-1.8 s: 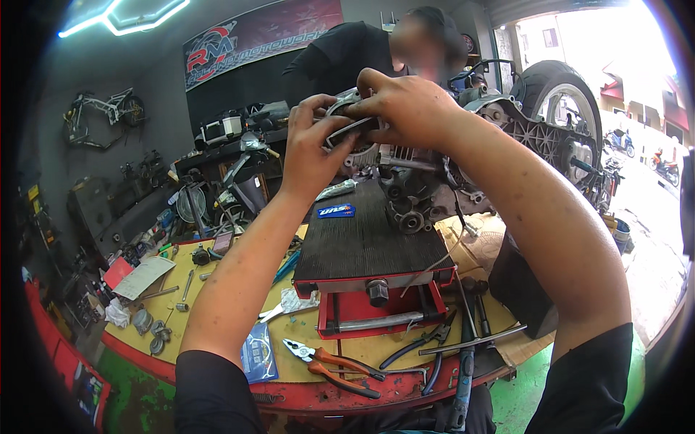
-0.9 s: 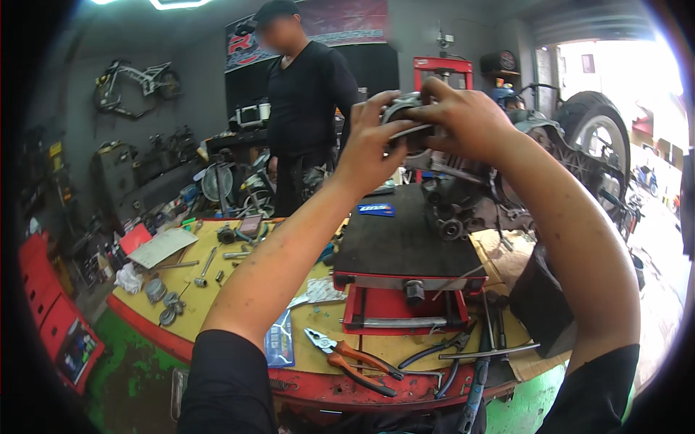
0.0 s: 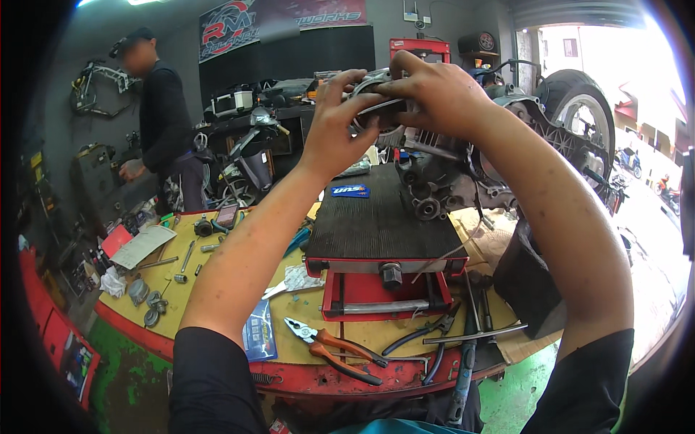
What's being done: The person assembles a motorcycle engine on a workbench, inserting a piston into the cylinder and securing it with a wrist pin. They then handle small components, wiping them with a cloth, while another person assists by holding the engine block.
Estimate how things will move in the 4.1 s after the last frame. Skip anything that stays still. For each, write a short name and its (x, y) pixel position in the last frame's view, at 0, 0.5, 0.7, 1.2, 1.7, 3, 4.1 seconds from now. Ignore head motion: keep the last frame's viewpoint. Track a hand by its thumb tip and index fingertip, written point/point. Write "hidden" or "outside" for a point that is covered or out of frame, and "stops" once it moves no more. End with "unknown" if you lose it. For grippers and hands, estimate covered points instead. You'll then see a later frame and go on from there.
flat screwdriver with dark red handle: (389, 103) (388, 100) (388, 101) (426, 60) (437, 63) (428, 75) (426, 68)
left hand: (375, 121)/(376, 100) (373, 124)/(365, 96) (372, 123)/(352, 93) (376, 117)/(378, 101) (382, 113)/(374, 97) (374, 120)/(372, 99) (373, 118)/(373, 93)
right hand: (402, 115)/(381, 95) (403, 116)/(384, 93) (404, 116)/(386, 90) (406, 84)/(409, 52) (420, 73)/(446, 77) (417, 89)/(444, 93) (416, 81)/(443, 89)

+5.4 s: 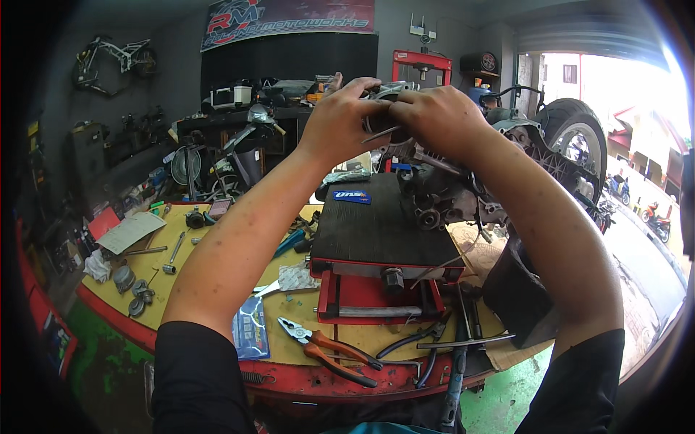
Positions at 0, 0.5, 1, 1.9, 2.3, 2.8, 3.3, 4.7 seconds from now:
flat screwdriver with dark red handle: (391, 130) (399, 132) (392, 128) (399, 135) (394, 132) (392, 128) (401, 136) (546, 163)
right hand: (411, 121)/(399, 112) (414, 125)/(404, 116) (406, 125)/(399, 113) (408, 127)/(400, 113) (407, 126)/(398, 113) (409, 124)/(404, 114) (411, 124)/(407, 114) (540, 162)/(550, 133)

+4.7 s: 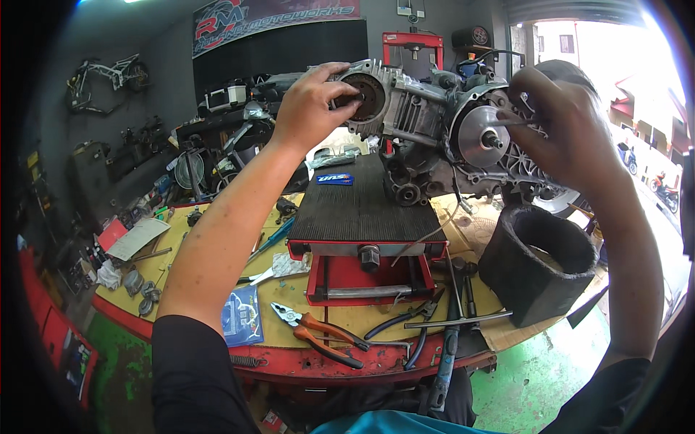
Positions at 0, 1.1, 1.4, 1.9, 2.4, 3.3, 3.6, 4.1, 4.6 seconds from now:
flat screwdriver with dark red handle: (521, 122) (563, 173) (565, 125) (592, 364) hidden hidden (285, 397) outside hidden
left hand: (352, 104)/(353, 90) (353, 120)/(356, 86) (351, 136)/(353, 101) (355, 142)/(358, 111) outside/(236, 428) unknown
right hand: (515, 121)/(520, 89) (545, 152)/(547, 129) (543, 154)/(541, 132) (566, 391)/(567, 388) unknown

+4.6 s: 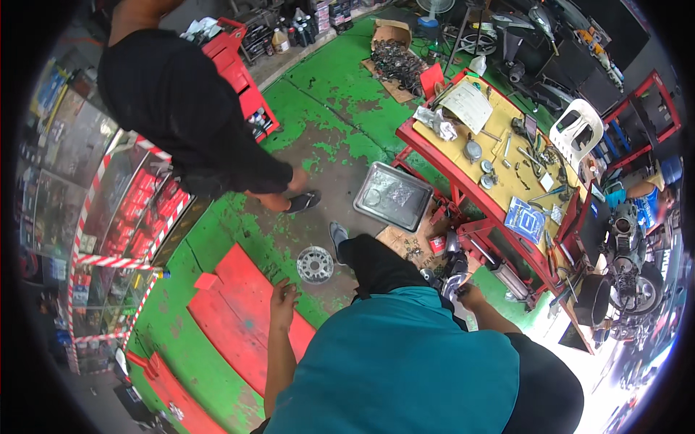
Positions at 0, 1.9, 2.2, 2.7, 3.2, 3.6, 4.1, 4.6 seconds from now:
flat screwdriver with dark red handle: hidden (479, 82) (489, 109) (487, 129) (490, 123) stops
left hand: (293, 289)/(287, 279) (348, 16)/(350, 13) (373, 31)/(374, 30) (443, 25)/(445, 25) (517, 58)/(521, 61) (533, 85)/(536, 90) (572, 134)/(573, 139) (592, 176)/(592, 181)
right hand: (454, 298)/(456, 290) (473, 79)/(468, 80) (487, 100)/(487, 108) (493, 121)/(490, 135) (506, 126)/(499, 136) (529, 157)/(523, 166) (520, 140)/(518, 144) (514, 116)/(512, 118)

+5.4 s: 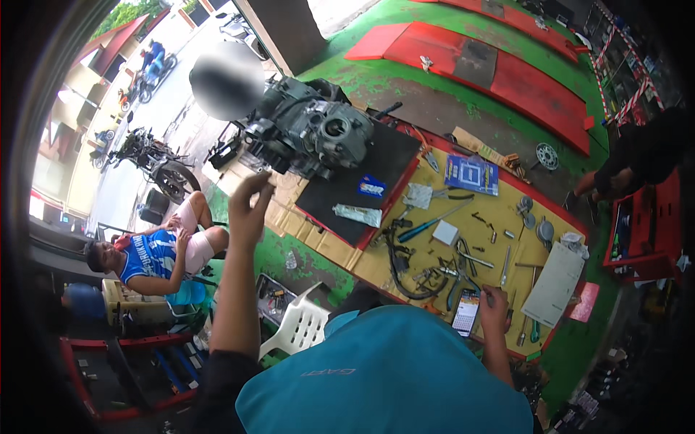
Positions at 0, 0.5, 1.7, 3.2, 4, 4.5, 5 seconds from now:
left hand: (271, 189)/(271, 178) (318, 105)/(322, 102) (307, 119)/(314, 112) (307, 119)/(314, 110) (313, 115)/(311, 112) (300, 106)/(300, 101) (301, 102)/(300, 100)
right hand: (483, 294)/(486, 288) (452, 306)/(458, 300) (438, 308)/(443, 302) (426, 313)/(432, 309) (431, 314)/(434, 310) (439, 303)/(445, 299) (455, 303)/(462, 297)

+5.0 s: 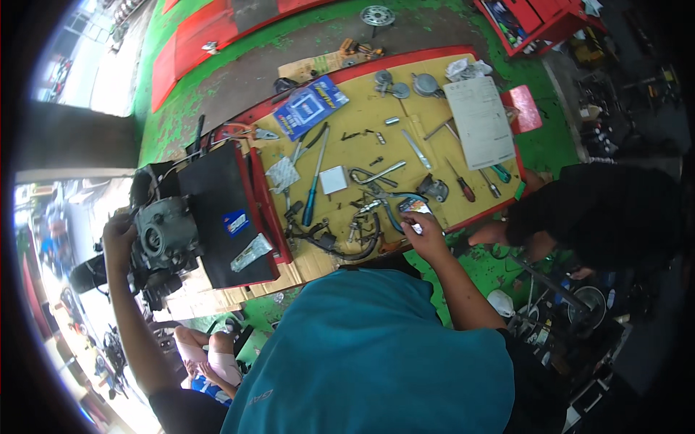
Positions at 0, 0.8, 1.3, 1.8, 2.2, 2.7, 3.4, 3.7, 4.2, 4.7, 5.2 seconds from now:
flat screwdriver with dark red handle: (460, 180) (465, 170) (142, 216) (135, 223) (137, 222) (144, 221) (138, 214) stops
left hand: (132, 228)/(131, 225) (145, 233)/(140, 234) (146, 231)/(144, 232) (142, 245)/(135, 233) (142, 248)/(117, 237) (143, 251)/(110, 240) (144, 251)/(109, 239) stops
right hand: (401, 225)/(402, 214) (466, 182)/(470, 171) (165, 219)/(149, 208) (145, 227)/(141, 217) (146, 225)/(138, 220) (155, 225)/(141, 220) (142, 213)/(135, 210) (143, 213)/(136, 210) (145, 213)/(138, 212) (145, 213)/(137, 213) (142, 207)/(135, 209)

